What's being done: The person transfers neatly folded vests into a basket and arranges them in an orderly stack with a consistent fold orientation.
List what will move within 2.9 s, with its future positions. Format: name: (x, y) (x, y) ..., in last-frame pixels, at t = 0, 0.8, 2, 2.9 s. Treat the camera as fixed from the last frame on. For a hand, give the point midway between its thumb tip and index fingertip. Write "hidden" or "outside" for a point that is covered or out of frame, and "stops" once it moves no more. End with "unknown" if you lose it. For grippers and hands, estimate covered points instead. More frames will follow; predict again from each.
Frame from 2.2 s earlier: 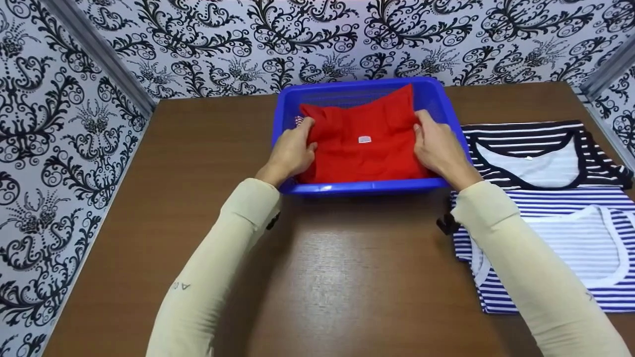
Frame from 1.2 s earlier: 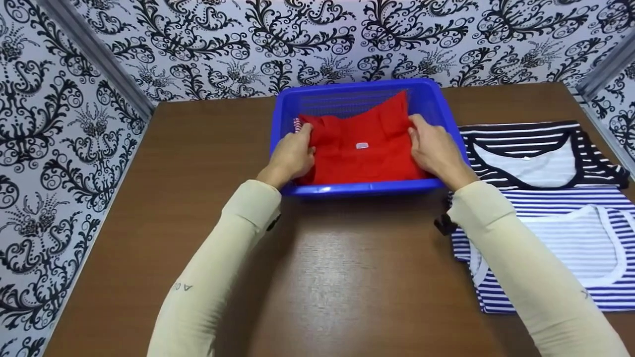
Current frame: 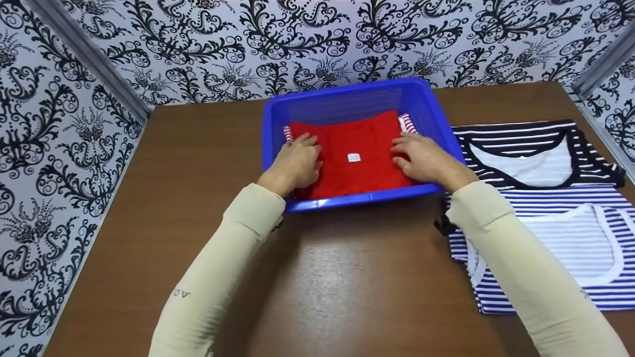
left hand: (322, 158) (320, 167) (354, 163) (430, 235)
right hand: (395, 159) (403, 164) (422, 147) (525, 164)

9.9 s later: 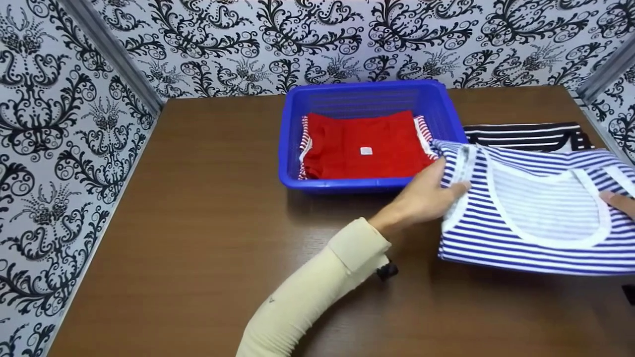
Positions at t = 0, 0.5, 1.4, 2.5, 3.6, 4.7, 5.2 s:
blue and white striped vest: (541, 208) (503, 178) (421, 147) (384, 136) (379, 127) stops
left hand: (470, 179) (423, 151) (342, 125) (314, 124) (308, 116) stops

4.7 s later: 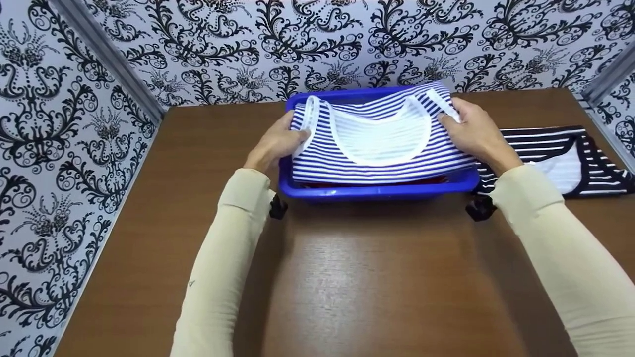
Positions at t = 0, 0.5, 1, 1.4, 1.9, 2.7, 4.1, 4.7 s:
blue and white striped vest: (377, 139) (377, 138) (377, 138) (376, 140) (376, 141) (372, 148) stops
left hand: (310, 126) (309, 126) (309, 125) (310, 126) (311, 126) (309, 125) (328, 160) (327, 164)
right hand: (440, 114) (439, 114) (440, 118) (439, 119) (438, 121) (433, 121) (421, 151) (422, 156)

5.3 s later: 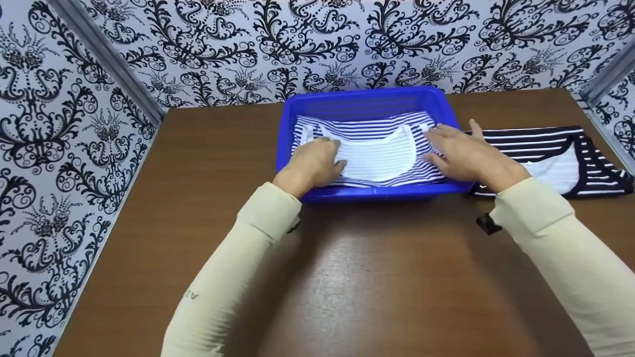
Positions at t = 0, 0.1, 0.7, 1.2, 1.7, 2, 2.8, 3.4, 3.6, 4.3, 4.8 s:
black and white striped vest: (545, 161) (545, 161) (545, 161) (545, 161) (545, 161) (545, 161) (545, 161) (542, 158) (547, 155) (549, 167) (552, 177)
left hand: (343, 159) (350, 158) (409, 163) (463, 192) (492, 213) (498, 213) (494, 199) (495, 183) (493, 178) (491, 182) (486, 192)
right hand: (426, 147) (430, 146) (467, 142) (505, 145) (528, 152) (540, 154) (562, 163) (588, 160) (596, 160) (608, 168) (612, 180)

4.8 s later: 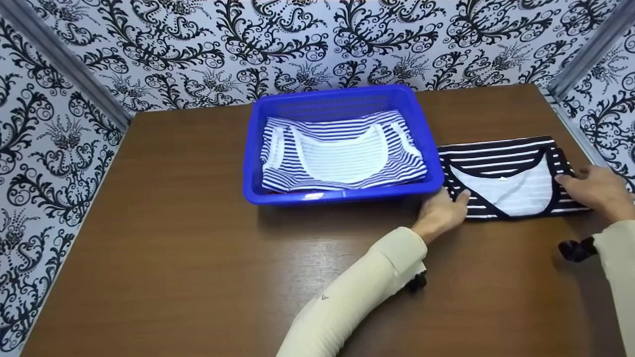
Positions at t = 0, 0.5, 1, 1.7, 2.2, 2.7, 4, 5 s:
black and white striped vest: (507, 178) (509, 191) (513, 202) (516, 203) (525, 203) (526, 189) (440, 145) (369, 137)
left hand: (457, 190) (457, 199) (462, 208) (467, 207) (483, 198) (485, 184) (379, 141) (302, 129)
right hand: (577, 173) (572, 184) (573, 190) (559, 194) (561, 195) unknown

